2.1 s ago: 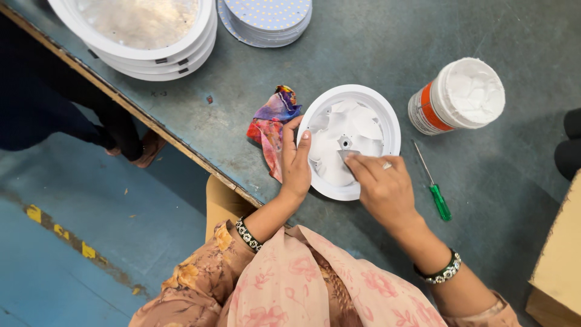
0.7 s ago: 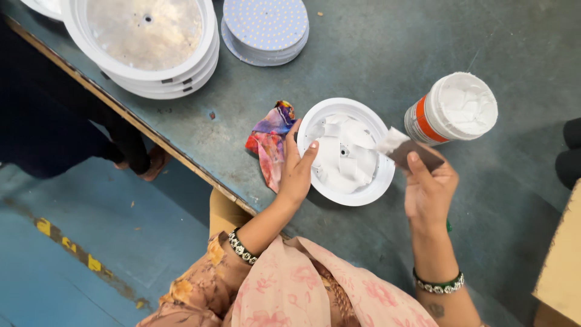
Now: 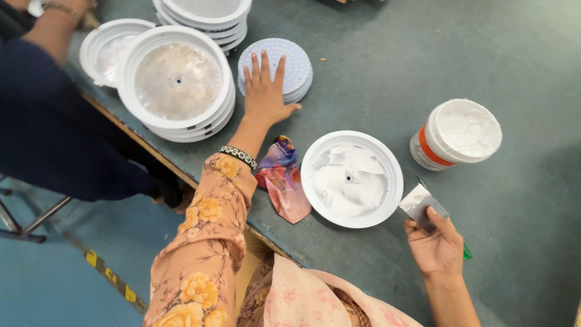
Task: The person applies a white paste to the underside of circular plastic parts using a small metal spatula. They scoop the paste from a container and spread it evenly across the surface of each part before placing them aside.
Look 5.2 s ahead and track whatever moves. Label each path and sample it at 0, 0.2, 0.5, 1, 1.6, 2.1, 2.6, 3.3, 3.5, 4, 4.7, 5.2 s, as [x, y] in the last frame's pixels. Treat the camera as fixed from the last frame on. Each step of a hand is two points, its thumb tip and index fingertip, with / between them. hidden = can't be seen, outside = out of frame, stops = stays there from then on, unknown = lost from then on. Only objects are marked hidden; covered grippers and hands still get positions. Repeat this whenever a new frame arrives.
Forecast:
small metal spatula: [421, 205] [419, 205] [423, 207] [351, 190] [350, 202] [354, 219] [374, 171] [347, 174] [358, 189] [368, 214] [360, 169] [355, 178]
round LED board: [274, 66] [277, 73] [265, 91] [334, 171] [334, 176] [321, 169] [341, 185] [339, 196] [338, 197] [331, 204] [328, 188] [325, 182]
left hand: [296, 107]/[280, 59] [291, 104]/[292, 75] [253, 108]/[257, 93] [293, 167]/[314, 156] [294, 164]/[321, 155] [280, 153]/[304, 142] [311, 178]/[331, 166] [300, 177]/[323, 167] [293, 173]/[315, 166] [285, 171]/[309, 167] [292, 189]/[310, 166] [292, 185]/[309, 159]
right hand: [433, 210]/[436, 205] [431, 210]/[432, 203] [433, 210]/[428, 199] [367, 206]/[354, 194] [366, 219]/[354, 207] [376, 234]/[362, 222] [382, 182]/[376, 168] [368, 196]/[347, 180] [378, 209]/[356, 195] [387, 234]/[371, 224] [368, 183]/[364, 171] [367, 194]/[361, 178]

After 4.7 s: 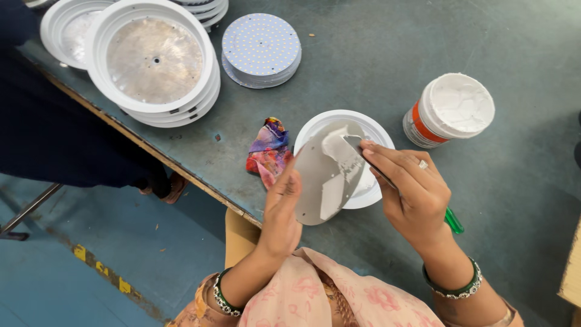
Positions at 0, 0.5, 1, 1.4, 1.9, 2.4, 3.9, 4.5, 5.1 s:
small metal spatula: [365, 151] [358, 161] [389, 147] [387, 144] [375, 145] [345, 149] [307, 182] [338, 153] [323, 152]
round LED board: [329, 173] [325, 166] [336, 162] [341, 164] [338, 157] [332, 166] [315, 167] [325, 167] [315, 164]
left hand: [292, 174]/[309, 149] [293, 170]/[308, 142] [318, 183]/[327, 145] [340, 191]/[341, 146] [338, 186]/[335, 144] [321, 178]/[324, 140] [270, 156]/[302, 125] [277, 155]/[307, 139] [272, 158]/[294, 130]
right hand: [372, 166]/[369, 153] [370, 177]/[364, 161] [392, 144]/[386, 136] [392, 141]/[385, 135] [377, 145]/[377, 132] [348, 166]/[348, 145] [335, 206]/[312, 187] [361, 174]/[347, 158] [341, 164]/[324, 150]

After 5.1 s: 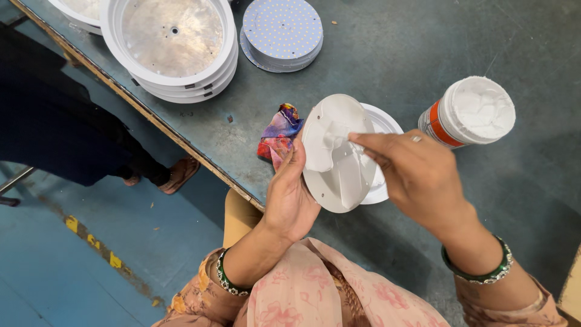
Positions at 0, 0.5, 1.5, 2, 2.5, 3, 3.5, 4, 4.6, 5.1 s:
small metal spatula: [352, 140] [350, 172] [325, 172] [320, 177] [334, 194] [343, 178] [355, 185] [364, 200] [342, 158] [388, 138]
round LED board: [339, 153] [338, 148] [331, 153] [333, 151] [328, 145] [338, 152] [341, 150] [338, 151] [345, 157] [350, 158]
left hand: [296, 142]/[320, 116] [293, 134]/[322, 115] [289, 135]/[314, 112] [284, 129]/[318, 115] [279, 124]/[309, 106] [293, 133]/[322, 115] [296, 133]/[322, 113] [290, 130]/[323, 118] [303, 143]/[331, 134] [303, 140]/[330, 133]
right hand: [368, 154]/[355, 137] [379, 183]/[355, 168] [358, 176]/[332, 164] [342, 187]/[325, 178] [360, 214]/[344, 200] [380, 187]/[356, 182] [390, 193]/[364, 188] [397, 209]/[377, 201] [368, 177]/[348, 162] [399, 148]/[394, 136]

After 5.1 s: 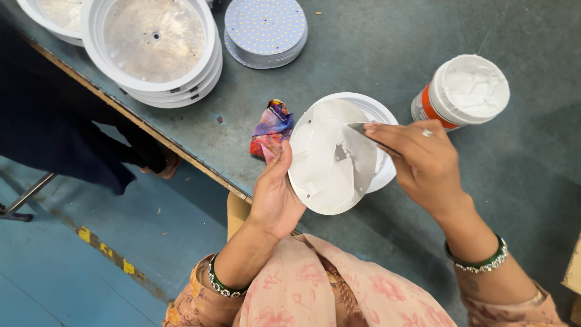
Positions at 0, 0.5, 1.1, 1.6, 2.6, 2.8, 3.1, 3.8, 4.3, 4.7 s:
small metal spatula: [367, 134] [361, 160] [369, 146] [359, 162] [345, 146] [333, 176] [357, 142] [366, 169] [349, 143] [360, 180]
round LED board: [332, 157] [333, 157] [345, 161] [340, 156] [341, 156] [336, 154] [340, 156] stops
left hand: [282, 143]/[310, 133] [287, 141]/[315, 133] [305, 141]/[331, 134] [300, 138]/[327, 130] [298, 138]/[327, 129] [292, 137]/[321, 128] [296, 139]/[323, 128] [297, 134]/[327, 124] [302, 136]/[332, 127] [295, 138]/[324, 128]
right hand: [379, 143]/[371, 131] [383, 172]/[365, 163] [383, 160]/[375, 148] [378, 175]/[368, 162] [368, 173]/[348, 157] [362, 187]/[342, 175] [384, 152]/[364, 146] [381, 187]/[370, 178] [370, 166]/[357, 149] [390, 197]/[369, 189]

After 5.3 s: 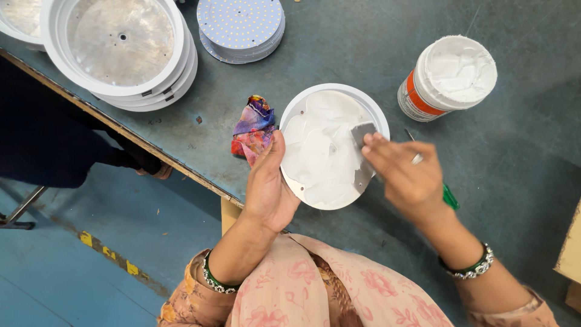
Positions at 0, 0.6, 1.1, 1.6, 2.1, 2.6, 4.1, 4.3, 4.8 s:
small metal spatula: [365, 137] [387, 141] [369, 157] [363, 165] [348, 174] [405, 169] [417, 166] [412, 164] [390, 144]
round LED board: [328, 150] [327, 154] [326, 154] [324, 143] [319, 135] [320, 105] [333, 135] stops
multicoloured cloth rag: [253, 129] [253, 129] [253, 129] [253, 129] [253, 129] [253, 129] [253, 129] [253, 129] [276, 159]
left hand: [274, 133]/[307, 124] [275, 134]/[307, 124] [281, 136]/[309, 125] [281, 131]/[305, 116] [275, 126]/[298, 110] [303, 113]/[315, 92] [343, 180]/[354, 165] [345, 175]/[351, 160] [273, 160]/[274, 132]
right hand: [388, 158]/[367, 147] [408, 156]/[397, 147] [393, 170]/[375, 163] [379, 184]/[369, 168] [363, 199]/[351, 180] [418, 188]/[415, 175] [429, 183]/[430, 170] [426, 182]/[427, 169] [405, 149]/[401, 142]

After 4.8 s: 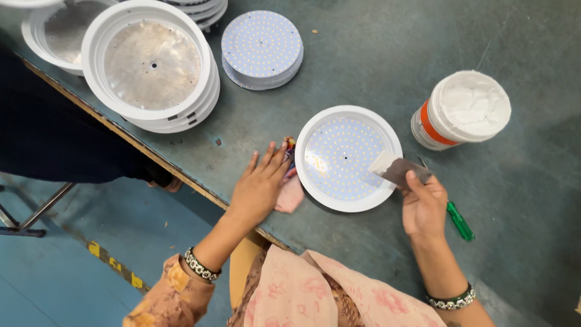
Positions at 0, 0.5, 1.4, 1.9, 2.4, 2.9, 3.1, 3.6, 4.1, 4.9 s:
small metal spatula: [399, 170] [401, 172] [409, 168] [408, 168] [422, 176] [441, 207] [438, 205] [419, 219] [425, 212] [444, 202]
round white lamp housing: [349, 159] [346, 169] [351, 175] [351, 175] [351, 175] [364, 117] [374, 43] outside outside outside
round LED board: [346, 158] [344, 167] [348, 173] [348, 173] [348, 173] [362, 118] [373, 45] outside outside outside
multicoloured cloth rag: [288, 182] [274, 166] [254, 143] [286, 165] [277, 155] stops
left hand: [285, 182]/[287, 155] [330, 114]/[321, 120] [245, 106]/[266, 119] [283, 160]/[267, 125] [320, 200]/[326, 180] [334, 153]/[347, 148] [341, 73]/[350, 72] [484, 40]/[529, 7] [318, 53]/[319, 27] [257, 86]/[242, 46]
right hand: [414, 176]/[410, 169] [411, 177]/[410, 170] [422, 173]/[421, 167] [419, 171]/[419, 165] [435, 180]/[433, 172] [456, 211]/[452, 204] [454, 209]/[449, 203] [437, 222]/[429, 214] [444, 215]/[436, 206] [458, 209]/[453, 203]

